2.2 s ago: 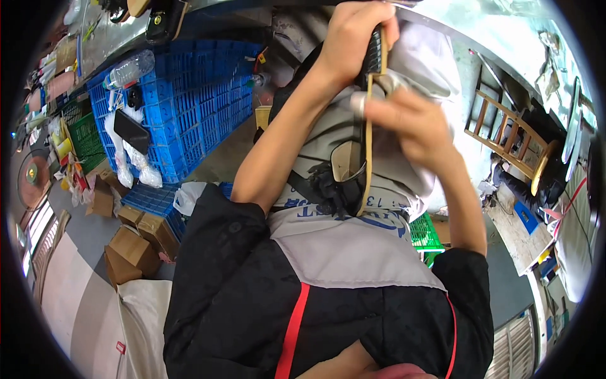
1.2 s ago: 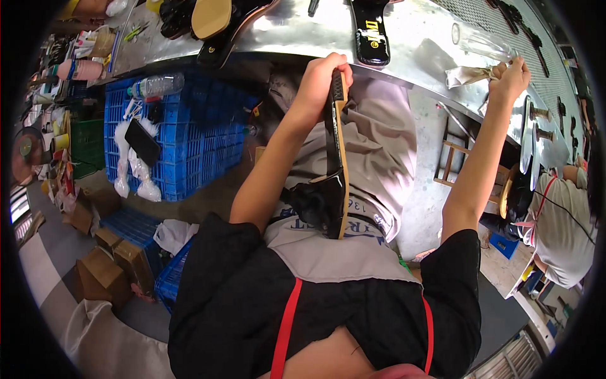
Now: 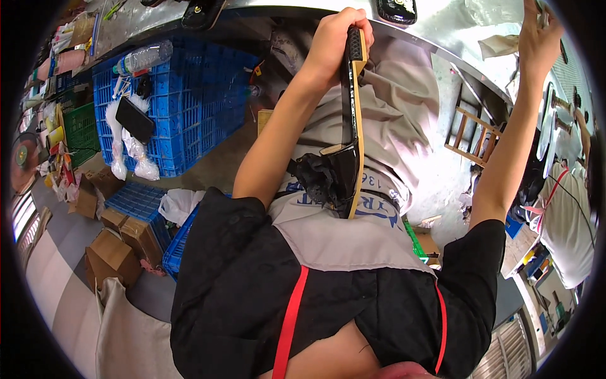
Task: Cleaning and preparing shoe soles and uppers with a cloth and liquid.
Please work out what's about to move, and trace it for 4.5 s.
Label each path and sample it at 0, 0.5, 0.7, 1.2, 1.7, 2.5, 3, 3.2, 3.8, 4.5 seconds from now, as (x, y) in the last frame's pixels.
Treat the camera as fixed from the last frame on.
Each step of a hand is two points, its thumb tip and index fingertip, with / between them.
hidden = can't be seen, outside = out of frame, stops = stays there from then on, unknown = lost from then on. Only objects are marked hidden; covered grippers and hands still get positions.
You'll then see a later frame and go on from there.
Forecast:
black sandal with flower and tan sole: (351, 125) (350, 125) (350, 123) (357, 125) (355, 128) (371, 127) (350, 122) (346, 122) (381, 135) (383, 138)
stained white cloth: (487, 49) (482, 64) (433, 96) (357, 88) (376, 120) (406, 110) (497, 78) (499, 50) (450, 81) (455, 66)
left hand: (363, 14)/(365, 41) (351, 10)/(361, 39) (348, 6)/(361, 35) (362, 7)/(371, 40) (371, 25)/(372, 51) (397, 13)/(396, 42) (370, 14)/(368, 46) (366, 13)/(364, 46) (446, 42)/(445, 43) (437, 44)/(429, 48)

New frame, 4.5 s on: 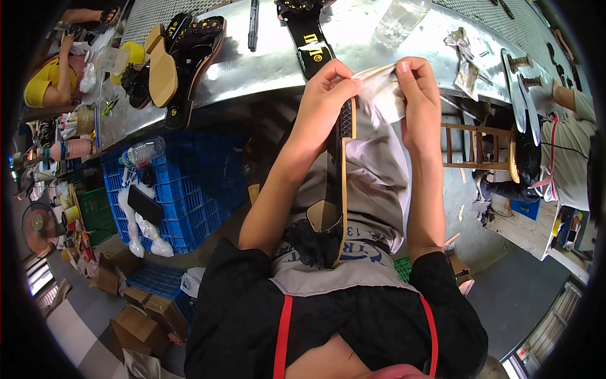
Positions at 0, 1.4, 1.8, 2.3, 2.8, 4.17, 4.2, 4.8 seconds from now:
black sandal with flower and tan sole: (338, 185) (342, 185) (335, 181) (329, 180) (317, 182) (319, 181) (319, 181) (325, 183)
stained white cloth: (382, 92) (380, 105) outside (434, 45) outside (324, 197) (325, 198) (323, 150)
clear plastic bottle of cleaning liquid: (401, 21) (401, 21) (401, 21) (413, 16) (416, 8) hidden hidden hidden
left hand: (357, 82)/(352, 89) (372, 83)/(369, 91) (353, 82)/(353, 89) (321, 71)/(335, 87) (294, 87)/(313, 98) (305, 90)/(322, 108) (304, 90)/(322, 109) (311, 94)/(326, 109)
right hand: (402, 64)/(394, 68) (400, 65)/(392, 70) outside outside outside (347, 188)/(323, 188) (348, 189)/(324, 189) (352, 156)/(319, 151)

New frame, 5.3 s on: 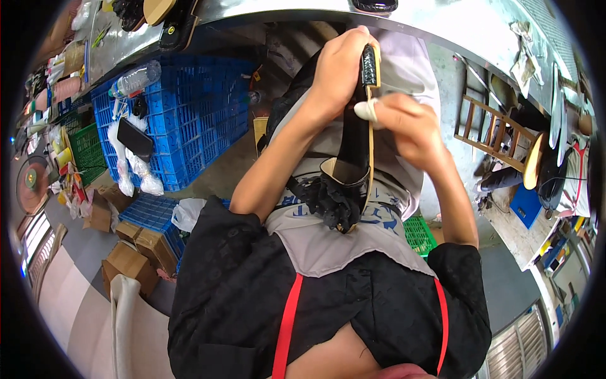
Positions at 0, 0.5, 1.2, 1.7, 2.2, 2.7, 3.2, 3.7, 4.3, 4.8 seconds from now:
black sandal with flower and tan sole: (357, 138) (359, 142) (356, 136) (357, 137) (349, 134) (352, 128) (337, 131) (345, 118) (345, 129) (344, 134)
stained white cloth: (366, 111) (368, 98) (368, 152) (377, 158) (426, 155) (438, 130) (493, 13) (486, 4) (496, 14) (510, 22)
left hand: (366, 29)/(377, 55) (371, 30)/(384, 56) (362, 27)/(377, 52) (367, 30)/(379, 54) (348, 15)/(367, 43) (353, 11)/(370, 39) (329, 24)/(345, 48) (340, 29)/(355, 29) (333, 22)/(348, 35) (357, 22)/(347, 27)
right hand: (393, 113)/(360, 98) (391, 119)/(364, 106) (380, 159)/(364, 147) (388, 166)/(369, 155) (464, 149)/(453, 150) (481, 108)/(480, 93) unknown

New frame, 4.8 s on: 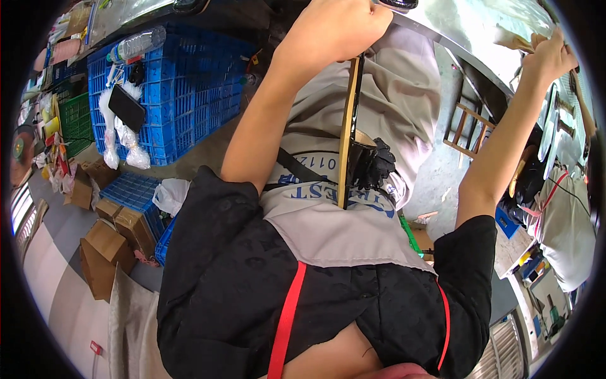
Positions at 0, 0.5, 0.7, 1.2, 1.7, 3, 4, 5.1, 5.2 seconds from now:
stained white cloth: (516, 42) (476, 64) (444, 82) (383, 75) (374, 87) (403, 118) (388, 116) (364, 87) (358, 91)
left hand: (379, 14)/(367, 18) (374, 26)/(364, 25) (374, 24)/(363, 25) (379, 14)/(370, 33) (389, 26)/(380, 35) outside/(362, 20) outside/(367, 22) (370, 9)/(363, 29) (361, 6)/(359, 31)

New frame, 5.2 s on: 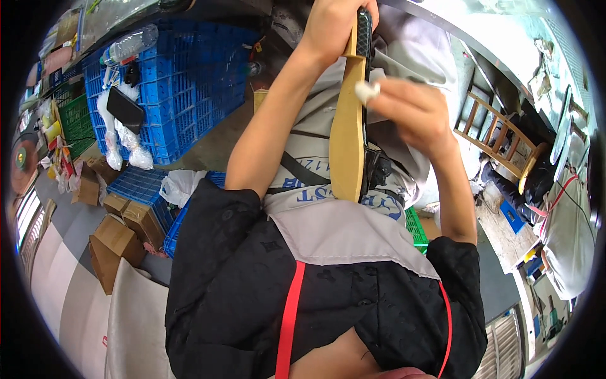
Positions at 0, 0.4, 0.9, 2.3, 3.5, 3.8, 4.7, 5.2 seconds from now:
black sandal with flower and tan sole: (351, 112) (346, 115) (355, 105) (346, 106) (373, 117) (374, 119) (355, 117) (362, 110)
stained white cloth: (367, 91) (362, 125) (416, 120) (520, 45) (452, 104) (416, 90) (369, 121) (408, 81)
left hand: outside/(368, 23) outside/(363, 37) outside/(365, 27) outside/(356, 24) (432, 22)/(433, 25) (435, 22)/(434, 25) (386, 0)/(382, 30) outside/(391, 23)
right hand: (389, 111)/(368, 99) (383, 132)/(363, 124) (430, 123)/(430, 114) unknown

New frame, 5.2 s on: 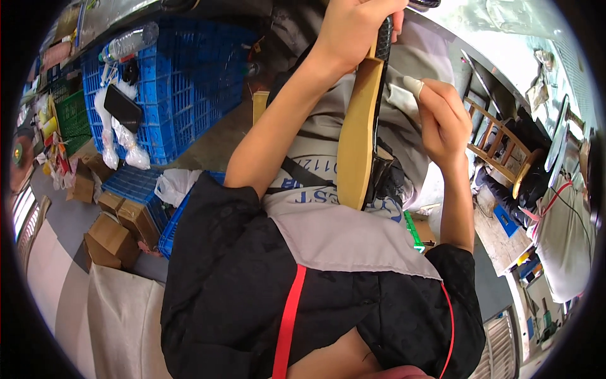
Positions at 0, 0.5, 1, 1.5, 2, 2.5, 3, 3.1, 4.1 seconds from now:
black sandal with flower and tan sole: (364, 116) (363, 121) (361, 117) (344, 111) (345, 109) (347, 112) (350, 112) (355, 113) (354, 122)
stained white cloth: (409, 87) (383, 94) (379, 98) (531, 56) (506, 41) (512, 65) (529, 76) (467, 100) (372, 101)
clear plastic bottle of cleaning liquid: (516, 17) (516, 17) (516, 17) (516, 17) (516, 11) (531, 23) (521, 9) stops
left hand: outside/(395, 30) (404, 16)/(397, 39) (396, 12)/(390, 37) (366, 7)/(361, 31) (369, 8)/(363, 31) (371, 11)/(365, 36) (374, 5)/(371, 28) (384, 9)/(379, 33) (383, 9)/(378, 34)
right hand: (417, 104)/(405, 86) (400, 105)/(384, 89) (404, 119)/(379, 99) unknown

